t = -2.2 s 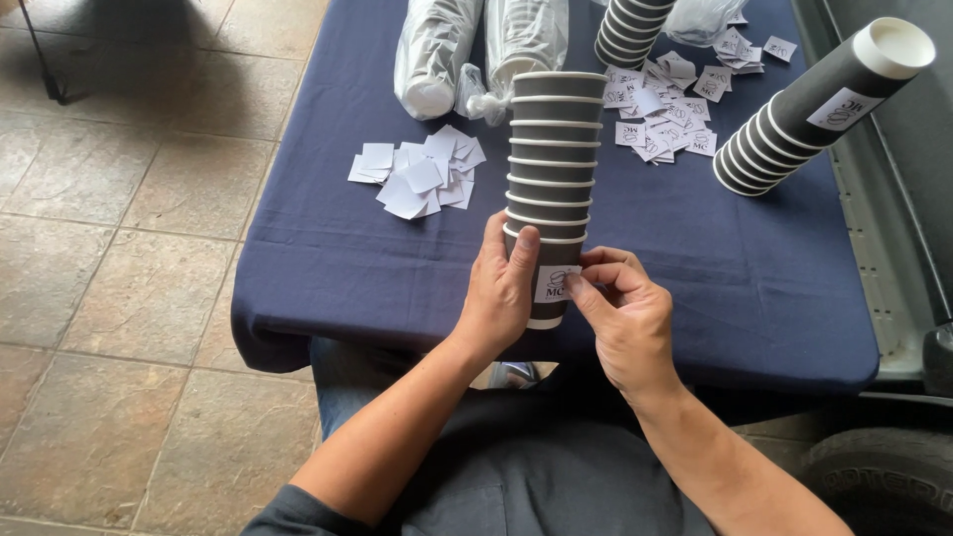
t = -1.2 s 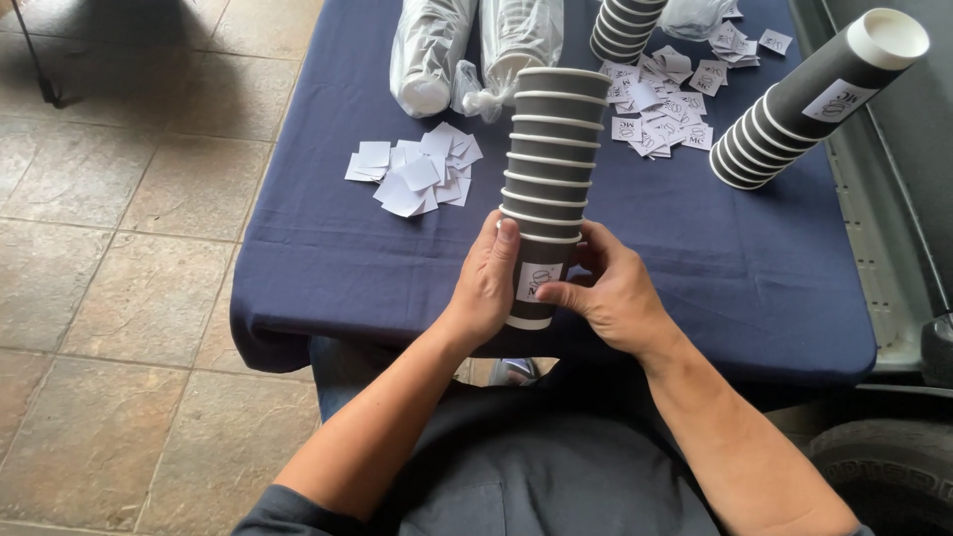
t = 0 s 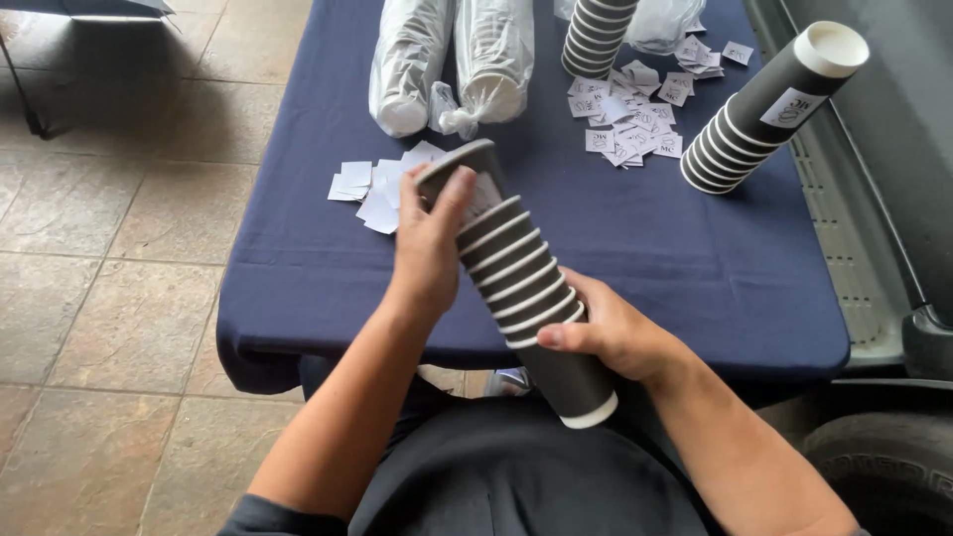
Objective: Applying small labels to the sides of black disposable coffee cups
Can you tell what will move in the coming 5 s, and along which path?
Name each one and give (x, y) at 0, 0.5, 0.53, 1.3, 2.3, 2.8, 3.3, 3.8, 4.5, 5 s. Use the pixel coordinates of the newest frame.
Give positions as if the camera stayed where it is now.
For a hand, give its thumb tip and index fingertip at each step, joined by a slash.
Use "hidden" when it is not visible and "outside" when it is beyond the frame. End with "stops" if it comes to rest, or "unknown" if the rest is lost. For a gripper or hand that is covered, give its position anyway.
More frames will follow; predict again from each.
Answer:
stack of black paper cups: (533, 298) (518, 264) (519, 264) (491, 260) stops
black paper cup: (465, 189) (492, 169) (493, 171) hidden hidden hidden hidden hidden hidden hidden
black paper cup: (569, 377) (543, 328) (545, 327) (524, 332) stops
white MC logo label: hidden hidden hidden (563, 164) (515, 188) (536, 204) (544, 250) (549, 254) (554, 254) (543, 258)
left hand: (472, 170)/(452, 168) (527, 196)/(475, 172) (529, 196)/(477, 175) (502, 192)/(503, 183) (497, 197)/(500, 199) (520, 231)/(523, 222) (539, 276)/(539, 263) (539, 283)/(539, 272) stops
right hand: (530, 339)/(513, 291) (590, 165)/(592, 150) (592, 164)/(593, 143) (567, 169)/(576, 160) (512, 205)/(529, 162) (525, 232)/(528, 220) (534, 279)/(539, 273) (541, 280)/(541, 278) (543, 275)/(542, 275) (532, 288)/(539, 271)

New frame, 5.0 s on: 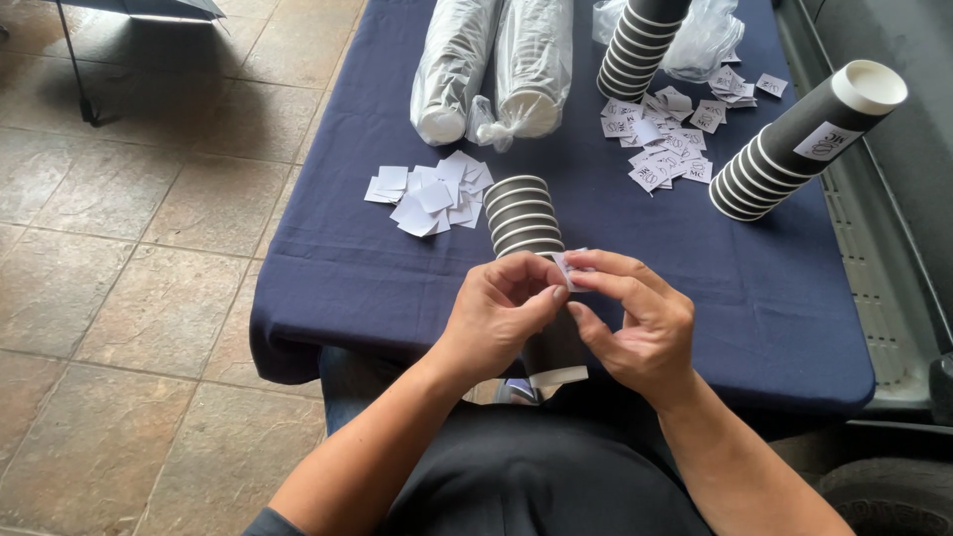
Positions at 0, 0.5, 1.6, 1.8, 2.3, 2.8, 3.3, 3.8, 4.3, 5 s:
stack of black paper cups: (530, 256) (530, 256) (530, 256) (530, 256) (535, 266) (539, 214) (531, 207) (533, 209) (537, 211) (550, 211)
black paper cup: (554, 345) (554, 345) (554, 345) (554, 345) (552, 331) (541, 295) (535, 288) (534, 291) stops
white MC logo label: (573, 270) (583, 276) (545, 250) (554, 266) (622, 207) (637, 202) (554, 291) (551, 290) (546, 294) (541, 294)
left hand: (569, 289)/(569, 282) (554, 294)/(559, 288) (528, 277)/(537, 249) (535, 287)/(546, 261) (539, 295)/(512, 273) (542, 258)/(542, 231) (524, 251)/(506, 206) (524, 256)/(509, 209) (567, 288)/(516, 212) (579, 319)/(518, 206)
right hand: (562, 297)/(570, 281) (609, 264)/(601, 268) (560, 292)/(564, 258) (566, 267)/(570, 258) (568, 288)/(630, 227) (611, 264)/(651, 221) (573, 287)/(572, 296) (566, 285)/(566, 294) (551, 286)/(579, 268) (570, 276)/(575, 235)

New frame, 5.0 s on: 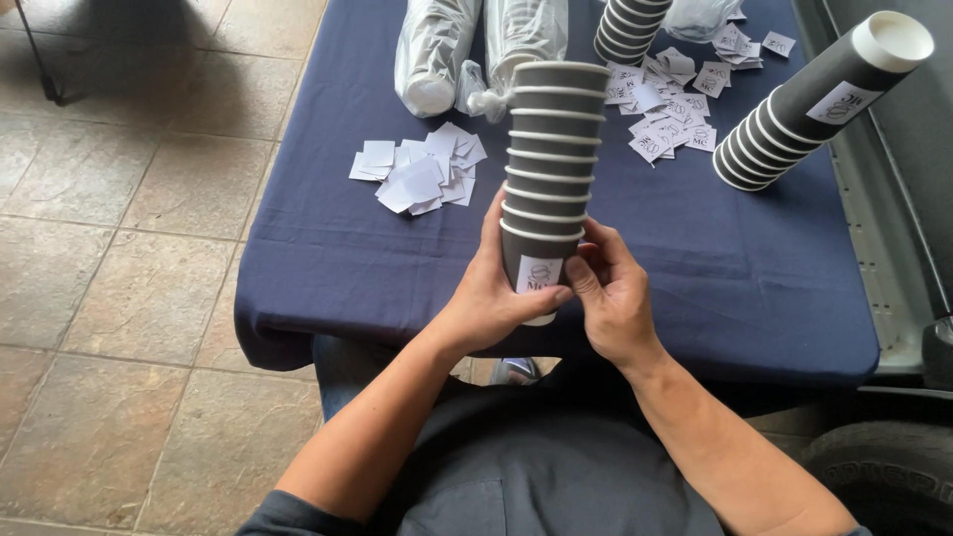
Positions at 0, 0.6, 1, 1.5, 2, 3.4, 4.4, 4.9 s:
stack of black paper cups: (549, 188) (622, 206) (581, 319) (543, 248) stops
black paper cup: (538, 277) (562, 312) (428, 192) (514, 144) (513, 152) hidden hidden hidden
black paper cup: hidden hidden (622, 408) (572, 324) (571, 300) (570, 318) stops
white MC logo label: (539, 275) (554, 319) (426, 193) hidden hidden hidden hidden hidden
white MC logo label: hidden hidden hidden hidden (650, 137) (578, 264) stops
left hand: (579, 302)/(513, 181) (586, 347)/(567, 230) (395, 168)/(401, 158) (531, 198)/(487, 153) (533, 180)/(484, 162) (561, 287)/(563, 279) (565, 292)/(568, 284) (567, 293)/(572, 288)
right hand: (570, 256)/(574, 211) (588, 222)/(601, 171) (594, 364)/(554, 288) (559, 229)/(543, 210) (644, 148)/(666, 131) (564, 294)/(566, 283) (574, 294)/(571, 288) (569, 296)/(570, 290)

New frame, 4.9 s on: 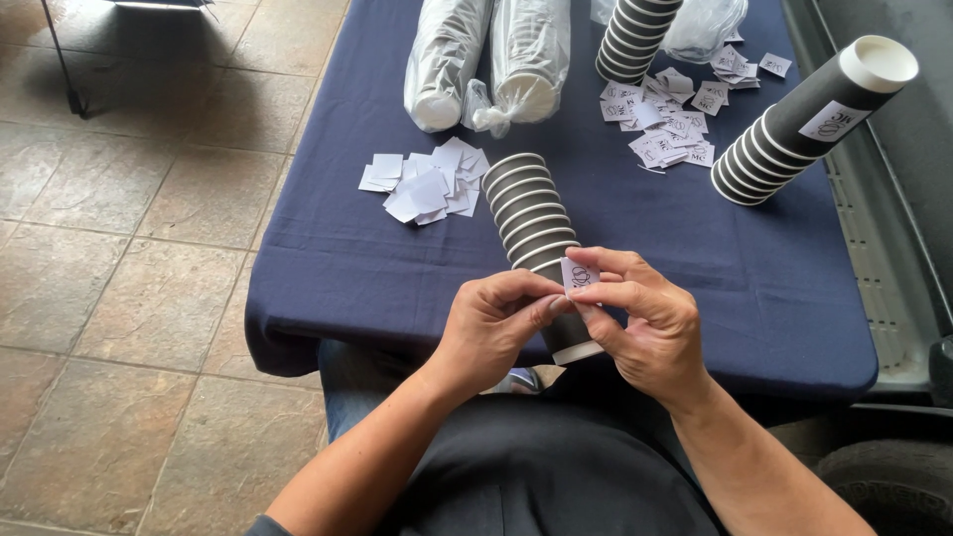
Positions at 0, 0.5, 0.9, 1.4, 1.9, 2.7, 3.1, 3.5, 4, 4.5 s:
stack of black paper cups: (539, 250) (539, 250) (539, 250) (539, 250) (539, 250) (539, 250) (539, 250) (539, 250) (545, 256) (536, 202)
black paper cup: (567, 320) (567, 320) (567, 320) (567, 320) (567, 320) (567, 320) (567, 320) (567, 320) (568, 310) (550, 289)
white MC logo label: (581, 277) (579, 278) (582, 278) (581, 280) (571, 281) (616, 255) (592, 259) (547, 266) (612, 201) (667, 187)
left hand: (567, 299)/(572, 294) (563, 302)/(568, 296) (563, 304)/(568, 300) (564, 304)/(570, 298) (567, 306)/(565, 301) (408, 212)/(415, 208) (523, 273)/(534, 258) (542, 290)/(553, 271) (536, 285)/(509, 283) (553, 246)/(552, 231)
right hand: (569, 302)/(570, 296) (571, 307)/(572, 300) (573, 305)/(568, 301) (573, 304)/(571, 300) (564, 307)/(564, 302) (653, 254)/(645, 255) (611, 262)/(616, 263) (581, 280)/(582, 260) (569, 289)/(619, 219) (559, 283)/(672, 205)

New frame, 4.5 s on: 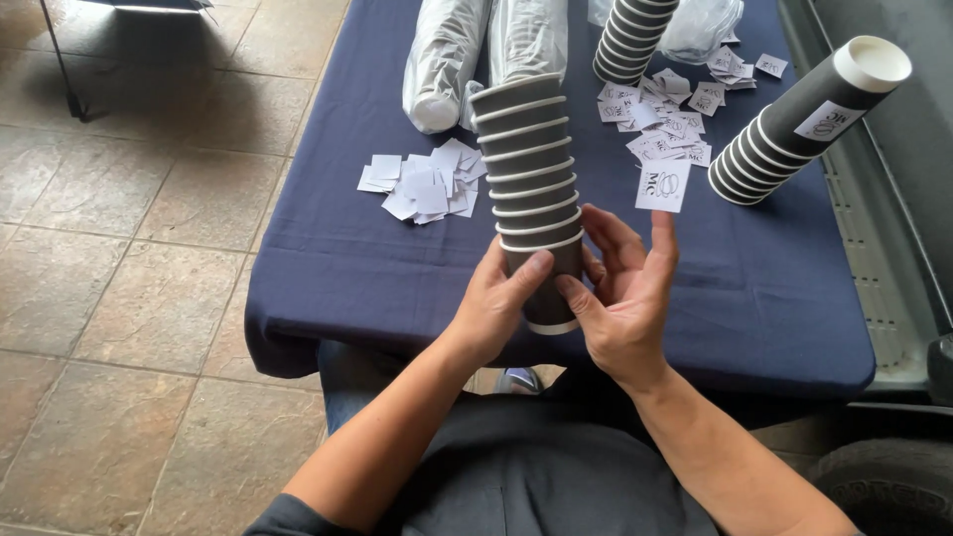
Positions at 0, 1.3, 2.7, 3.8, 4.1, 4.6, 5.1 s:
stack of black paper cups: (533, 201) (526, 193) (563, 200) (555, 330) (548, 275) (543, 247) (579, 238)
black paper cup: (546, 287) (530, 275) (542, 282) (435, 188) (511, 183) (509, 167) hidden
white MC logo label: (663, 186) (545, 274) (544, 284) (427, 195) hidden hidden hidden
left hand: (550, 245)/(549, 230) (507, 237)/(510, 206) (581, 299)/(528, 205) (412, 167)/(402, 168) (530, 229)/(488, 177) (523, 201)/(481, 178) (527, 210)/(484, 189)
right hand: (557, 282)/(668, 204) (558, 274)/(557, 278) (585, 252)/(585, 236) (555, 379)/(535, 321) (530, 313)/(522, 274) (659, 131)/(645, 103) (660, 99)/(653, 89)

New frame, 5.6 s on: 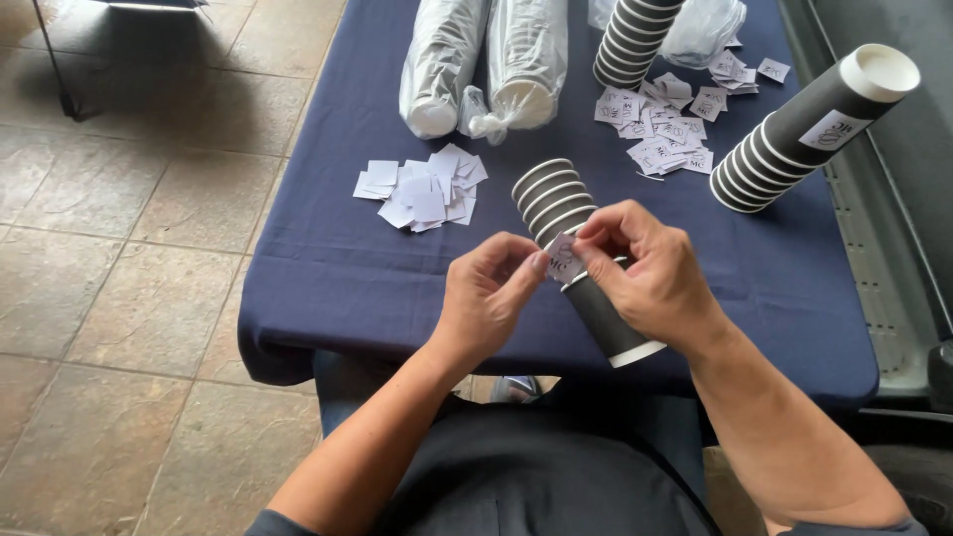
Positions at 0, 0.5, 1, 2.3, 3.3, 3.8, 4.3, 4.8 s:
white MC logo label: (563, 258) (569, 297) (571, 310) (578, 314) (558, 322) (623, 277) (555, 277) (654, 207)
left hand: (547, 258)/(546, 258) (541, 305)/(553, 308) (553, 328)/(555, 323) (552, 333)/(560, 326) (548, 342)/(552, 338) (410, 230)/(414, 226) (561, 323)/(570, 292) (558, 304)/(545, 264)
right hand: (571, 249)/(577, 232) (552, 317)/(556, 306) (555, 336)/(558, 326) (562, 335)/(563, 332) (577, 328)/(576, 333) (662, 286)/(652, 283) (552, 322)/(559, 304) (623, 278)/(666, 233)

